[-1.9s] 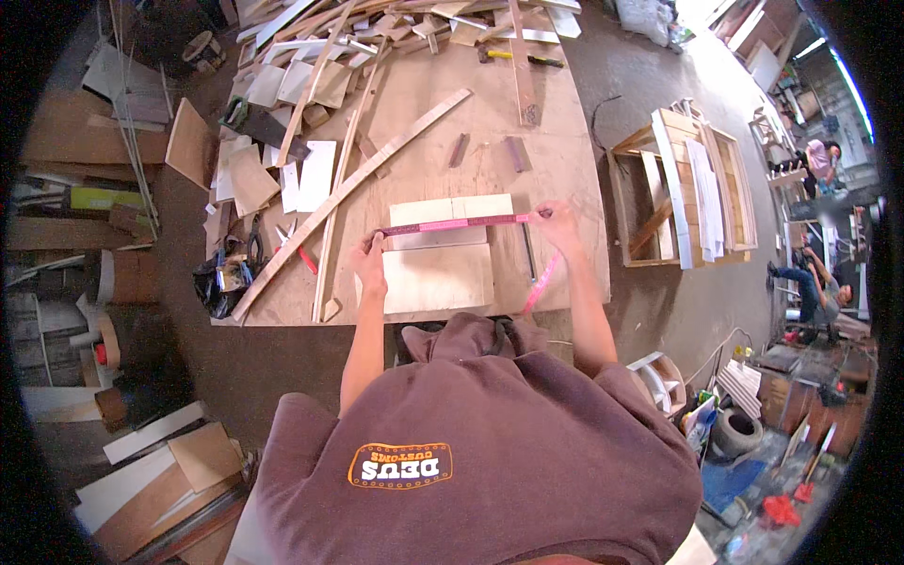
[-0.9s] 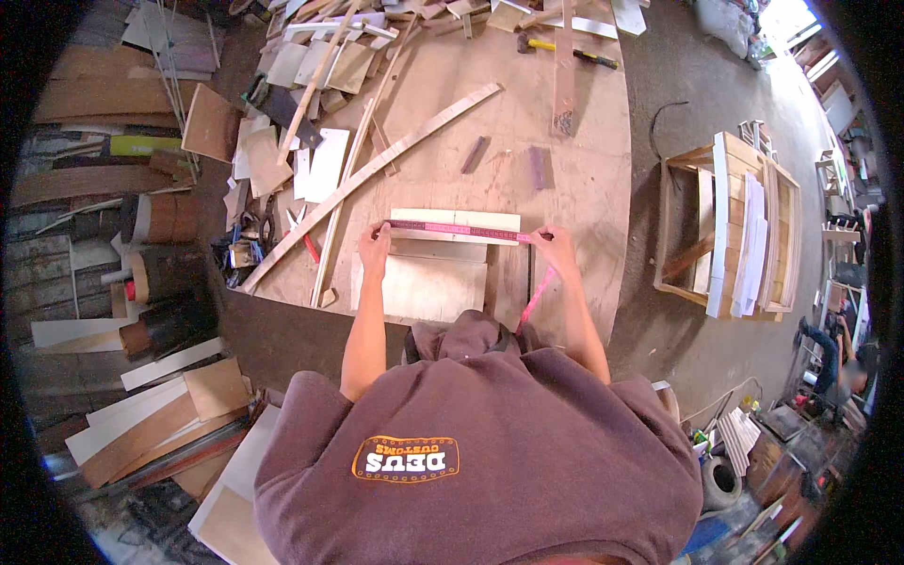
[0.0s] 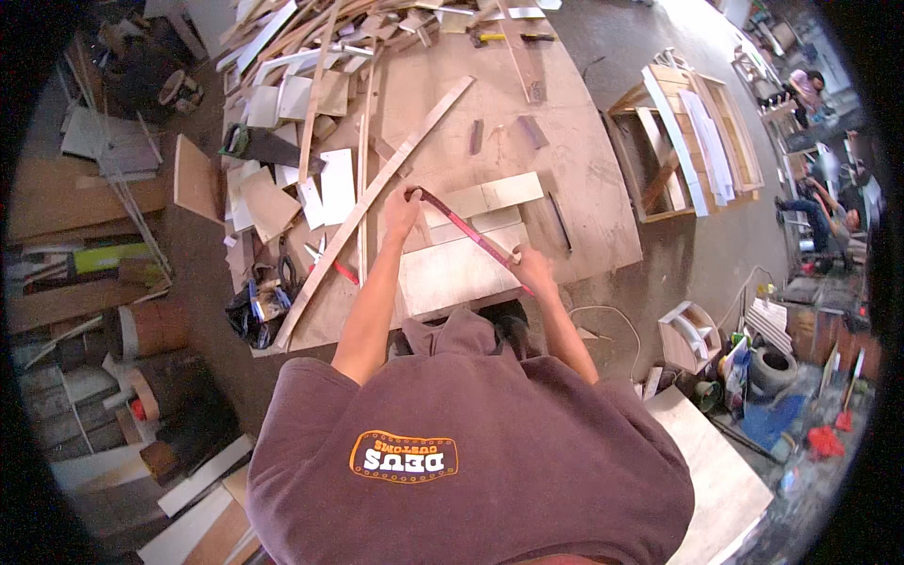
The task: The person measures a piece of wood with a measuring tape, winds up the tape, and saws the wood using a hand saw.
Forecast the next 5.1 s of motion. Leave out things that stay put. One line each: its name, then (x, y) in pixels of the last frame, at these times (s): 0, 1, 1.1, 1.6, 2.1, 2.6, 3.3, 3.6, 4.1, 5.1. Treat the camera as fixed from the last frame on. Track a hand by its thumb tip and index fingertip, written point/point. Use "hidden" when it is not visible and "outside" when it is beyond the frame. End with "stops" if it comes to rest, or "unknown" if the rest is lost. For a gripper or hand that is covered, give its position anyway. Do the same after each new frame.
pink measuring tape: (468, 230) (461, 212) (457, 212) (454, 220) (459, 219) stops
left hand: (421, 191)/(417, 189) (446, 194)/(444, 190) (446, 195)/(443, 190) (453, 205)/(448, 197) (453, 206)/(450, 201) (450, 201)/(450, 197) stops
right hand: (512, 262)/(519, 251) (470, 233)/(475, 226) (464, 228)/(467, 226) (462, 220)/(463, 230) stops

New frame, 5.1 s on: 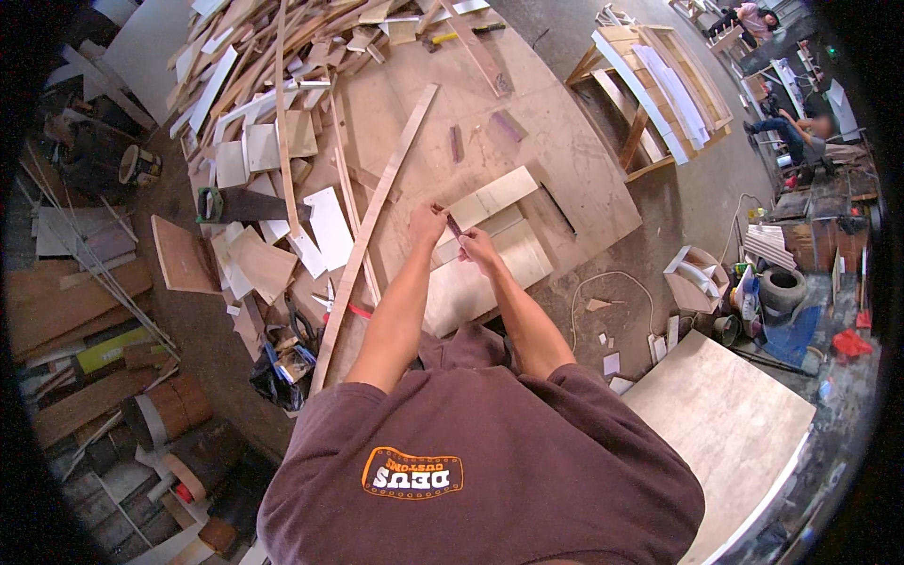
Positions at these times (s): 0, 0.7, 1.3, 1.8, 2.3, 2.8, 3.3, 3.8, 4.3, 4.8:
pink measuring tape: (455, 227) (452, 228) (450, 228) (456, 228) (466, 240) (549, 249) (545, 220) (469, 229) (460, 228) (457, 232)
narrow plywood strip with pencil marks: (486, 201) (486, 201) (486, 201) (486, 201) (486, 201) (485, 196) (474, 169) stops
left hand: (446, 211)/(440, 210) (445, 212)/(439, 211) (444, 211)/(438, 210) (446, 212)/(440, 211) (450, 209)/(440, 207) (460, 227)/(439, 196) (448, 209)/(427, 191) (452, 248)/(440, 241) (451, 221)/(439, 210) (451, 223)/(446, 211)
right hand: (458, 236)/(457, 238) (456, 237)/(458, 240) (458, 237)/(457, 240) (459, 237)/(458, 240) (462, 231)/(464, 234) (543, 220)/(540, 221) (533, 201)/(530, 202) (478, 231)/(474, 233) (459, 227)/(459, 226) (465, 231)/(468, 230)

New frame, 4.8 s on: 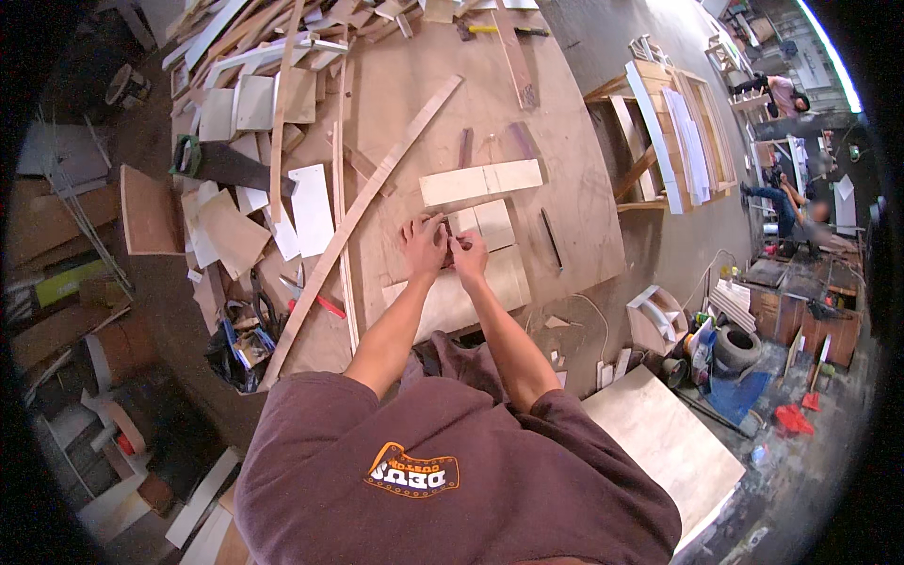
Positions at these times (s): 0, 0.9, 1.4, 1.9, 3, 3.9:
pink measuring tape: (448, 237) (452, 242) (452, 240) (453, 242) (461, 254) (457, 253)
right hand: (456, 237)/(459, 236) (456, 248)/(462, 250) (456, 256)/(461, 255) (455, 258)/(461, 260) (473, 276)/(477, 273) (467, 280)/(471, 279)

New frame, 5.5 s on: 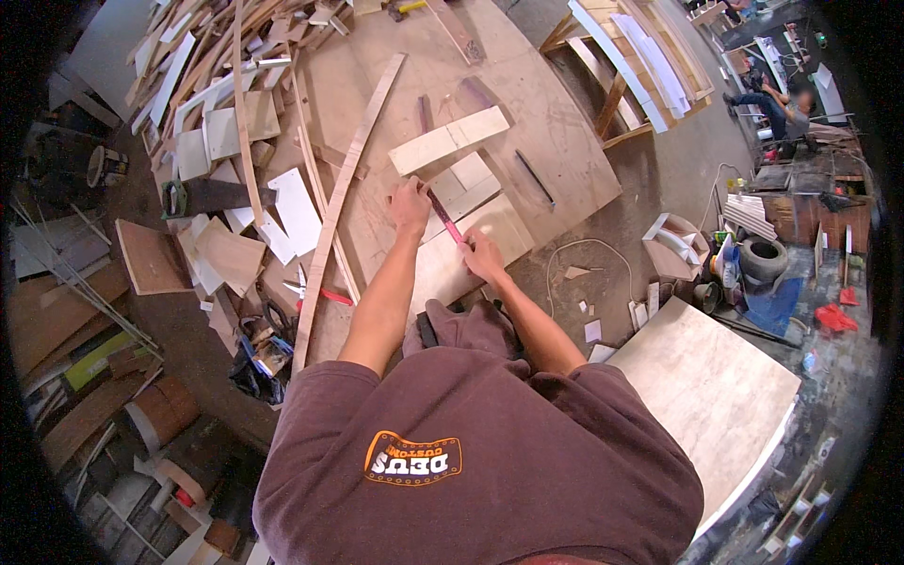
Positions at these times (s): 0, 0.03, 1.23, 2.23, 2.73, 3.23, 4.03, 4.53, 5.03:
pink measuring tape: (446, 222) (446, 222) (445, 191) (440, 188) (441, 187) (440, 187) (440, 187) (446, 184) (485, 241)
left hand: (425, 186)/(422, 188) (425, 186)/(423, 188) (414, 148)/(411, 145) (416, 145)/(415, 144) (418, 145)/(418, 147) (416, 144)/(415, 146) (420, 146)/(413, 147) (411, 148)/(404, 147) (450, 249)/(447, 244)
right hand: (463, 243)/(465, 240) (463, 243)/(465, 240) (452, 201)/(456, 193) (449, 210)/(451, 199) (450, 208)/(452, 197) (450, 209)/(452, 198) (450, 209)/(452, 198) (460, 203)/(463, 194) (509, 216)/(502, 210)

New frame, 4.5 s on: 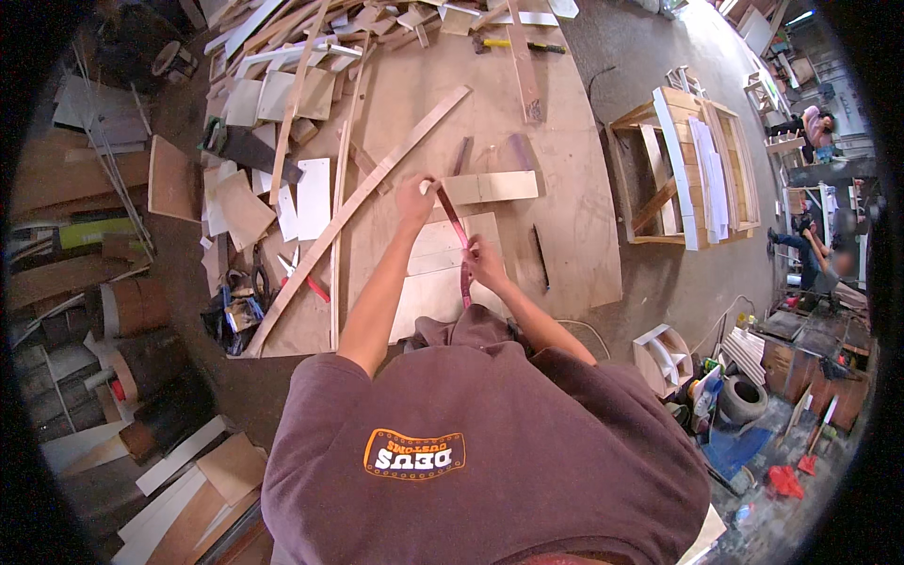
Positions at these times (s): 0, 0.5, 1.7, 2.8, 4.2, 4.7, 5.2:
pink measuring tape: (458, 229) (471, 295) (525, 311) (518, 313) hidden (468, 335) (435, 334)
short plywood piece with pencil lines: (453, 242) (453, 242) (453, 242) (462, 227) (457, 213) stops
wide rectangular plywood board: (442, 298) (442, 298) (442, 298) (442, 298) (438, 300) (423, 291) (399, 272)
left hand: (439, 183)/(433, 180) (436, 291)/(435, 285) (430, 312)/(424, 303) (419, 238)/(410, 221) (390, 284)/(369, 266) (377, 283)/(362, 267) (342, 343)/(333, 333)
right hand: (464, 250)/(471, 244) (503, 281)/(500, 273) (517, 311)/(523, 301) (506, 243)/(514, 234) (495, 280)/(502, 279) (481, 295)/(473, 296) (441, 307)/(428, 308)

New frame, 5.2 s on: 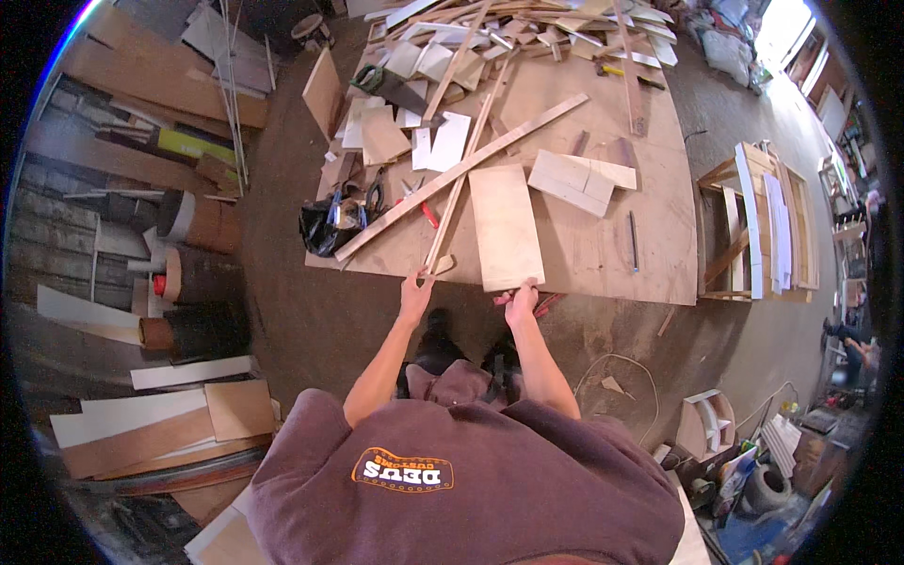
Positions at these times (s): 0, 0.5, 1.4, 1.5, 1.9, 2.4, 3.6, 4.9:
pink measuring tape: (520, 299) (500, 312) (271, 269) (270, 255) (270, 194) (285, 163) (319, 23) outside
left hand: (432, 276)/(425, 267) (399, 275)/(398, 267) (268, 272)/(277, 275) (270, 261)/(276, 263) (263, 198)/(265, 204) (282, 165)/(284, 171) (305, 18)/(303, 21) outside
right hand: (533, 272)/(520, 273) (509, 280)/(507, 282) (270, 257)/(270, 237) (270, 245)/(275, 222) (273, 186)/(275, 187) (289, 153)/(289, 154) (347, 19)/(353, 22) outside

